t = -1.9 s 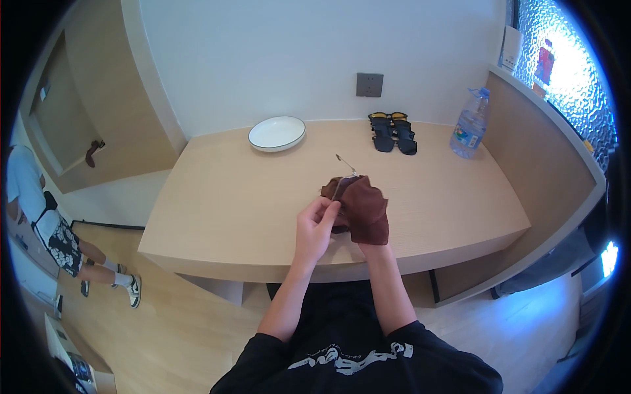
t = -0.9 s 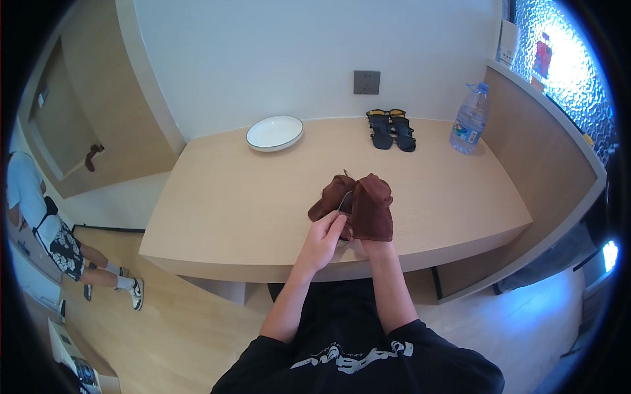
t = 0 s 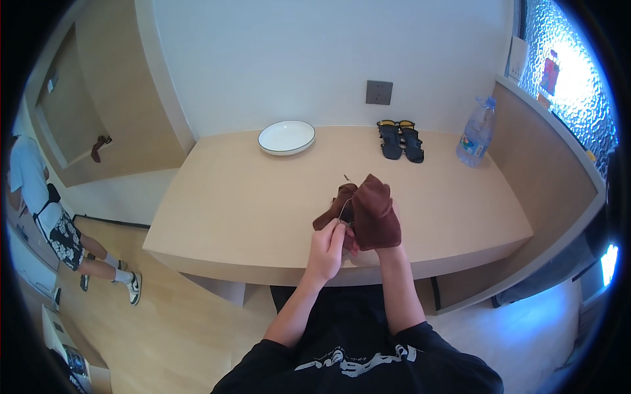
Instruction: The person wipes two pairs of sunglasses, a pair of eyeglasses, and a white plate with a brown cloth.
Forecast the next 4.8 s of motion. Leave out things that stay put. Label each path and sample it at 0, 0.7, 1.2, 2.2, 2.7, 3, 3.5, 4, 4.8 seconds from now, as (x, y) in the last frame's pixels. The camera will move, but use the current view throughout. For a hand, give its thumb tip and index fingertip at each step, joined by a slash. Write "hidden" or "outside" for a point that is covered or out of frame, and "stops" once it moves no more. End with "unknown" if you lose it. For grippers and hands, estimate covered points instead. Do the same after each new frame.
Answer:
brown cloth: (369, 212) (360, 224) (376, 214) (352, 222) (357, 215) (376, 208) stops
wire-frame eyeglasses: (343, 216) (336, 212) (344, 215) (333, 212) (337, 210) (366, 200) stops
left hand: (340, 224)/(350, 230) (334, 220)/(346, 225) (334, 219)/(349, 229) (328, 219)/(342, 222) (334, 220)/(348, 218) (305, 231)/(306, 226) outside outside outside
right hand: (342, 210)/(342, 200) (340, 222)/(343, 210) (348, 214)/(352, 209) (351, 216)/(345, 215) (356, 204)/(344, 210) (402, 184)/(371, 188) (396, 191)/(372, 193) (400, 190)/(374, 193) (398, 191)/(379, 191)

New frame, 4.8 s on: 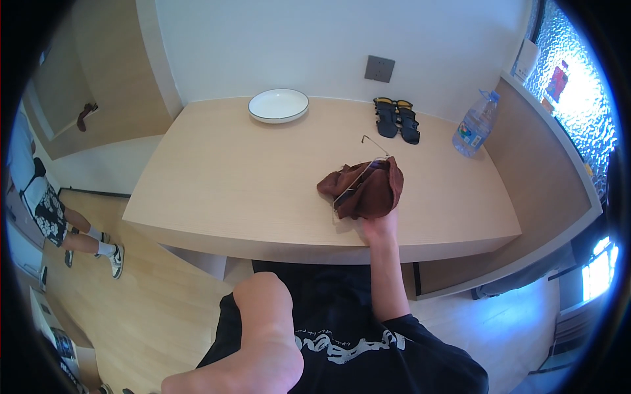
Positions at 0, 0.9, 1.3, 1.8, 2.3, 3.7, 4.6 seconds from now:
brown cloth: (369, 189) (367, 191) (363, 191) (361, 193) (363, 188) (358, 191) (349, 187)
wire-frame eyeglasses: (356, 181) (355, 183) (351, 184) (348, 186) (347, 181) (340, 183) (327, 188)
right hand: (393, 170)/(372, 169) (385, 174)/(368, 170) (378, 176)/(365, 170) (378, 176)/(364, 171) (376, 174)/(358, 175) (365, 173)/(350, 170) (363, 164)/(342, 167)

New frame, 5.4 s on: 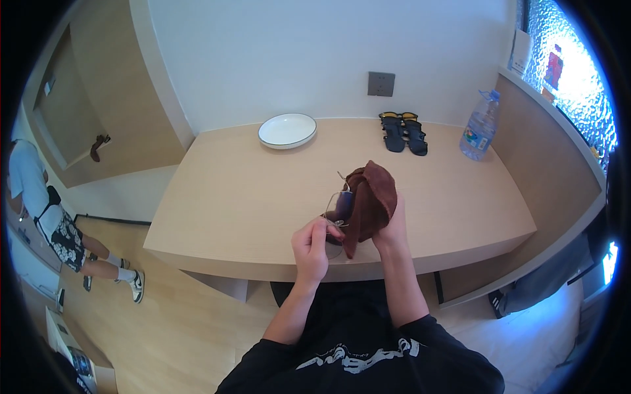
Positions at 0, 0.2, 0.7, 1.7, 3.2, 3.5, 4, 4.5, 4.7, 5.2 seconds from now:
brown cloth: (369, 203) (365, 213) (349, 220) (346, 229) (322, 243) (338, 232) (346, 233) (399, 198) (389, 195) (383, 214)
wire-frame eyeglasses: (336, 217) (334, 210) (326, 193) (322, 199) (286, 203) (283, 205) (289, 208) (306, 196) (333, 195) (350, 232)
left hand: (323, 219)/(334, 233) (317, 213)/(334, 224) (321, 201)/(337, 194) (325, 210)/(335, 201) (281, 209)/(298, 210) (269, 212)/(287, 213) (277, 214)/(293, 217) (291, 203)/(305, 205) (323, 202)/(330, 209) (344, 233)/(339, 238)
right hand: (375, 182)/(359, 186) (364, 194)/(347, 195) (342, 218)/(338, 206) (337, 226)/(335, 215) (331, 245)/(325, 232) (358, 224)/(349, 221) (369, 224)/(365, 222) (415, 194)/(407, 180) (409, 184)/(394, 177) (386, 187)/(370, 189)

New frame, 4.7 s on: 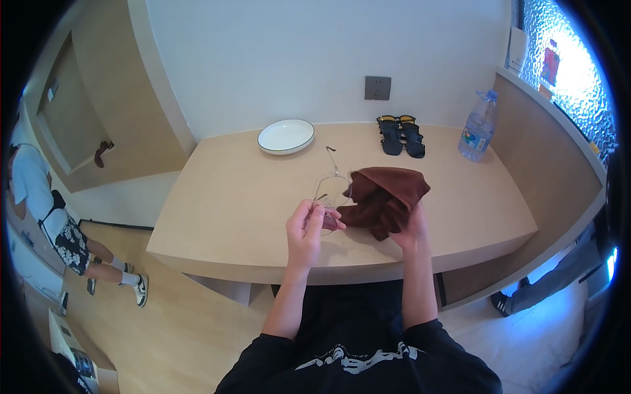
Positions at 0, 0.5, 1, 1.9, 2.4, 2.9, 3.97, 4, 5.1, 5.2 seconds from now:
brown cloth: (385, 199) (378, 218) (376, 212) (366, 216) (363, 216) (350, 217) (358, 217) (354, 218) (344, 220) (344, 223)
wire-frame eyeglasses: (328, 200) (346, 236) (348, 260) (323, 207) (334, 210) (334, 206) (338, 213) (336, 214) (328, 207) (329, 209)
left hand: (319, 206)/(326, 213) (340, 237)/(335, 241) (344, 262)/(339, 263) (311, 207)/(320, 219) (328, 213)/(336, 220) (333, 219)/(340, 220) (338, 225)/(344, 225) (336, 225)/(342, 225) (321, 221)/(330, 220) (324, 223)/(333, 224)
right hand: (404, 188)/(390, 181) (381, 191)/(365, 193) (395, 184)/(385, 178) (382, 194)/(371, 196) (365, 201)/(354, 198) (345, 209)/(345, 202) (359, 202)/(353, 200) (357, 203)/(350, 201) (342, 215)/(338, 212) (344, 217)/(339, 214)

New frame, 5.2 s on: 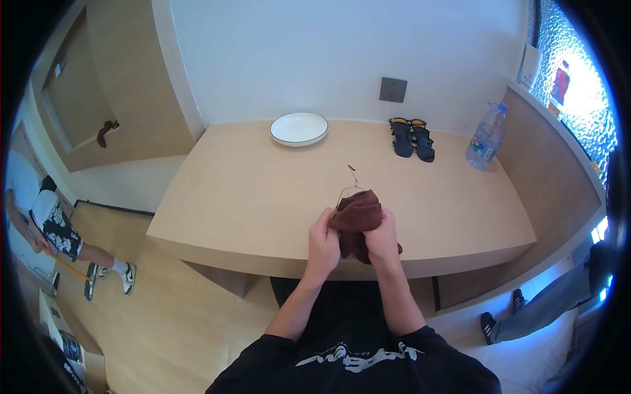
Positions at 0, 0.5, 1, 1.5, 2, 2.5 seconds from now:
brown cloth: (356, 219) (353, 217) (366, 219) (355, 225) (350, 229) (350, 231)
wire-frame eyeglasses: (341, 204) (341, 199) (349, 204) (338, 196) (337, 197) (311, 193)
left hand: (335, 218)/(343, 220) (331, 218)/(342, 217) (339, 214)/(348, 218) (334, 204)/(349, 201) (332, 207)/(344, 206) (301, 198)/(317, 199)
right hand: (356, 213)/(352, 209) (350, 209)/(351, 201) (369, 210)/(366, 204) (351, 225)/(347, 209) (349, 230)/(347, 220) (353, 228)/(352, 215)

